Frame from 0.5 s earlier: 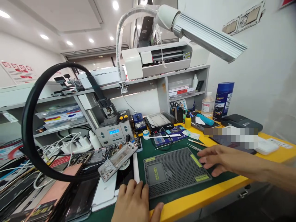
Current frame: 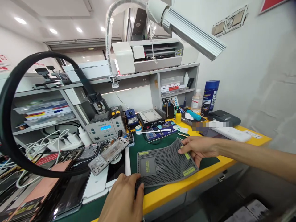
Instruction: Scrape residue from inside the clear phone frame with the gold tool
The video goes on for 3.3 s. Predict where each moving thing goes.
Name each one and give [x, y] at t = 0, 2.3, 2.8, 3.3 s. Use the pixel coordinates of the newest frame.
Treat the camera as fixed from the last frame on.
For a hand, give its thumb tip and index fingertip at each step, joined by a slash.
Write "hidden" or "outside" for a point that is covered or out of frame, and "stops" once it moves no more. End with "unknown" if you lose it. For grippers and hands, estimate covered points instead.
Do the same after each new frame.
gray perforated silicone mat: [166, 165] outside outside outside
left hand: [140, 181]/[141, 176] outside outside outside
right hand: [175, 152]/[176, 156] outside outside outside

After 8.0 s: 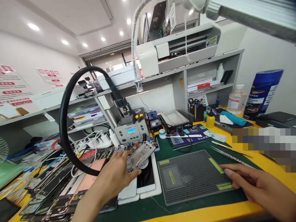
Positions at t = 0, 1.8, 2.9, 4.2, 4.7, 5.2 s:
clear phone frame: [139, 157] [192, 184] [186, 175] [173, 173] [174, 173] [176, 174]
silver metal tweezers: [234, 158] [234, 158] [234, 158] [234, 158] [223, 154] [236, 163]
left hand: [135, 168]/[130, 154] [174, 163]/[164, 162] [162, 164]/[165, 169] unknown

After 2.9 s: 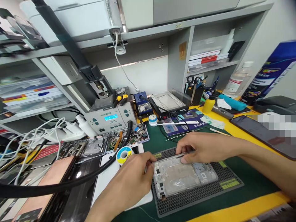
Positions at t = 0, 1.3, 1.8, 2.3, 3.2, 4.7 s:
clear phone frame: [185, 175] [166, 169] [170, 175] [179, 189] [172, 172] [172, 174]
silver metal tweezers: [239, 150] [239, 150] [225, 144] [244, 157] [196, 131] [188, 148]
gold-handled scraper tool: [221, 133] [221, 133] hidden hidden hidden [218, 152]
right hand: [181, 161]/[180, 161] [147, 147]/[145, 141] [221, 150]/[225, 148] [229, 146]/[221, 140] [186, 137]/[202, 149] [224, 155]/[219, 147]

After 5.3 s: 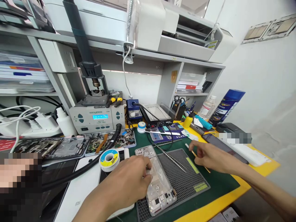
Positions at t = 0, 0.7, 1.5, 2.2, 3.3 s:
gold-handled scraper tool: [197, 158] [188, 135] [173, 161] [172, 162] [177, 153]
left hand: [146, 176]/[149, 178] [145, 172]/[148, 176] [146, 185]/[147, 183] [149, 179]/[148, 179] [155, 174]/[158, 175]
right hand: [195, 161]/[190, 153] [181, 134]/[181, 147] [163, 169]/[167, 180] [162, 170]/[166, 182] [168, 156]/[168, 165]

